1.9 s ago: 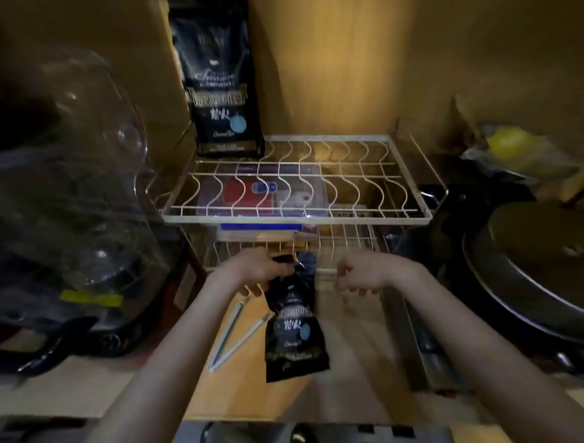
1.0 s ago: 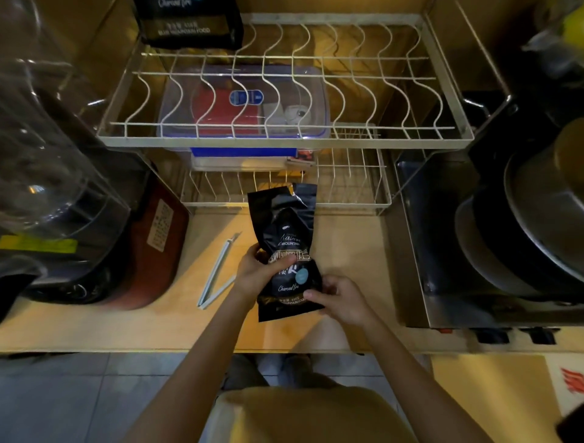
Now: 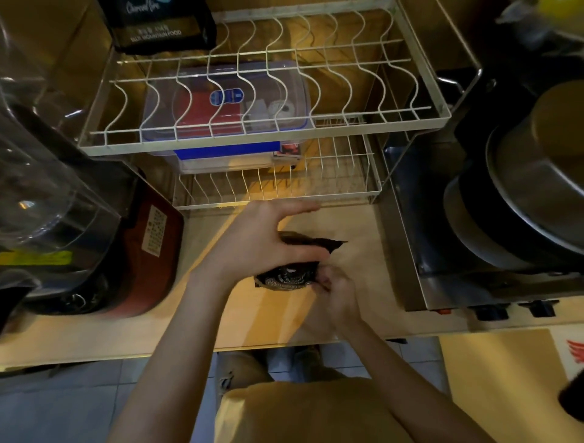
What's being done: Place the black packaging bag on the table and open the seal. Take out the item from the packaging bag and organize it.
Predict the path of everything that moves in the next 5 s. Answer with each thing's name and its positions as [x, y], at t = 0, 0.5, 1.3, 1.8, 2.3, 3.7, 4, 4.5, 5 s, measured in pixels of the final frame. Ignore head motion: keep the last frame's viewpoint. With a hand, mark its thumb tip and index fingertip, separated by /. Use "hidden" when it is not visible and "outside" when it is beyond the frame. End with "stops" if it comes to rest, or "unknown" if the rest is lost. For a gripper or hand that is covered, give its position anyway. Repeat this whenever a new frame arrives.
black coffee bag: [294, 264] [296, 254] [296, 267] [291, 266] [284, 260] [286, 235] [286, 239] stops
left hand: [330, 253]/[324, 200] [305, 218]/[309, 214] [299, 243]/[308, 235] [288, 249]/[295, 252] [276, 228]/[280, 223] [257, 293]/[249, 289] [270, 291]/[256, 294] [266, 297]/[261, 305] [266, 298]/[255, 297]
right hand: [312, 285]/[312, 279] [313, 282]/[316, 291] [318, 264]/[312, 257] [318, 260]/[310, 253] [314, 265]/[307, 259] [299, 258]/[303, 222] [302, 257]/[303, 219] [303, 261]/[299, 220] [305, 260]/[311, 241]

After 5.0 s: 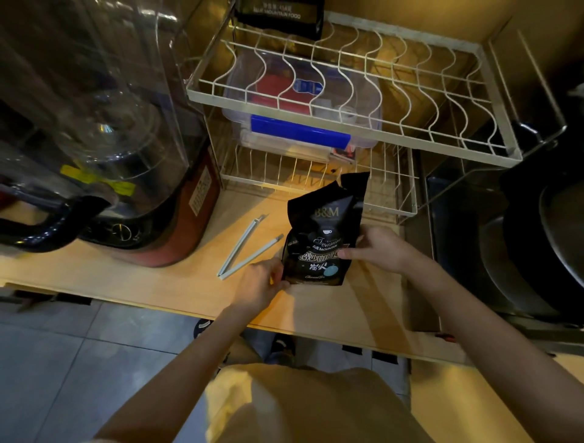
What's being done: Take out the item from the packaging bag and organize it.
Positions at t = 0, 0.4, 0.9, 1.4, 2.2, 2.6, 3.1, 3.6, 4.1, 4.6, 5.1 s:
black coffee bag: [322, 234] [323, 233] [331, 239] [328, 244] [352, 257] [345, 252] [343, 252] [345, 251] [347, 249] [342, 246] [333, 249]
left hand: [286, 284]/[278, 280] [285, 280]/[277, 276] [283, 280]/[280, 271] [283, 281]/[285, 253] [328, 265]/[321, 272] [336, 279]/[312, 229] [338, 279]/[317, 238] [337, 278]/[317, 237] [340, 279]/[320, 236] [330, 280]/[310, 235] [308, 245]/[310, 237]
right hand: [338, 256]/[345, 241] [304, 250]/[282, 249] [297, 229]/[300, 229] [310, 215]/[304, 220] [325, 217]/[316, 219] [335, 219]/[335, 217] [328, 221]/[332, 220] [323, 229]/[324, 226] [348, 217]/[342, 214] [341, 239]/[343, 219] [353, 227]/[345, 194]

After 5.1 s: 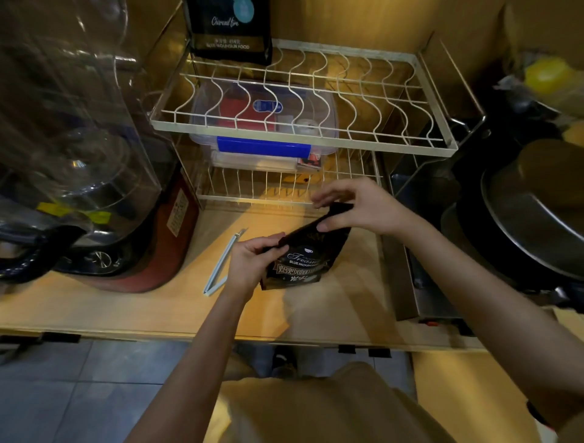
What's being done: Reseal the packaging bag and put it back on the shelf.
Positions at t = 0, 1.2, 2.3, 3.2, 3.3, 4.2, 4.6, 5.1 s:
light blue sealing clip: [222, 264] [222, 264] hidden [232, 259] [232, 251] [301, 229] [310, 228] [322, 228]
left hand: [284, 250]/[285, 243] [286, 216]/[287, 210] [283, 230]/[288, 226] [222, 291]/[217, 286] [218, 271]/[219, 270] [283, 233]/[286, 210] [281, 234]/[286, 214] [322, 235]/[324, 215]
right hand: [320, 227]/[310, 198] [324, 229]/[319, 227] [324, 238]/[326, 226] [320, 225]/[320, 221] [322, 226]/[319, 221] [319, 226]/[320, 221] [326, 242]/[326, 217] [327, 245]/[326, 227]

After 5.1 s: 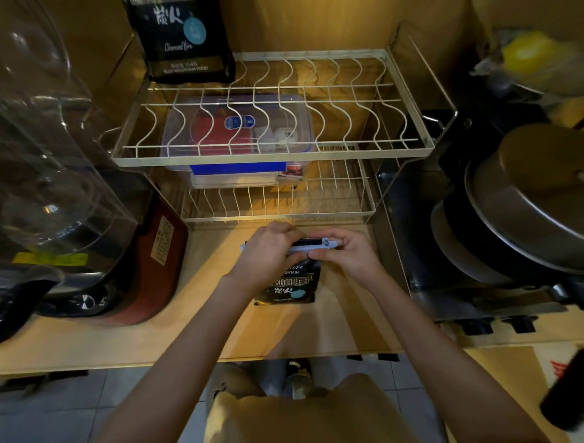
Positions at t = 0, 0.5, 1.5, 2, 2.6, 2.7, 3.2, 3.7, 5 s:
black coffee bag: [292, 276] [292, 275] [289, 281] [290, 281] [285, 273] [286, 272] [280, 199] outside outside
light blue sealing clip: [299, 247] [300, 245] [297, 249] [298, 247] [288, 247] [289, 245] [282, 142] outside outside
left hand: [306, 249]/[307, 227] [308, 249]/[311, 234] [306, 254]/[309, 238] [307, 250]/[310, 233] [275, 321]/[258, 274] [271, 316]/[261, 274] [257, 264]/[255, 212] [235, 46]/outside outside
right hand: [314, 258]/[312, 239] [319, 253]/[319, 235] [324, 253]/[318, 241] [317, 258]/[322, 234] [302, 312]/[301, 271] [302, 312]/[302, 270] [304, 254]/[301, 199] [305, 23]/outside outside

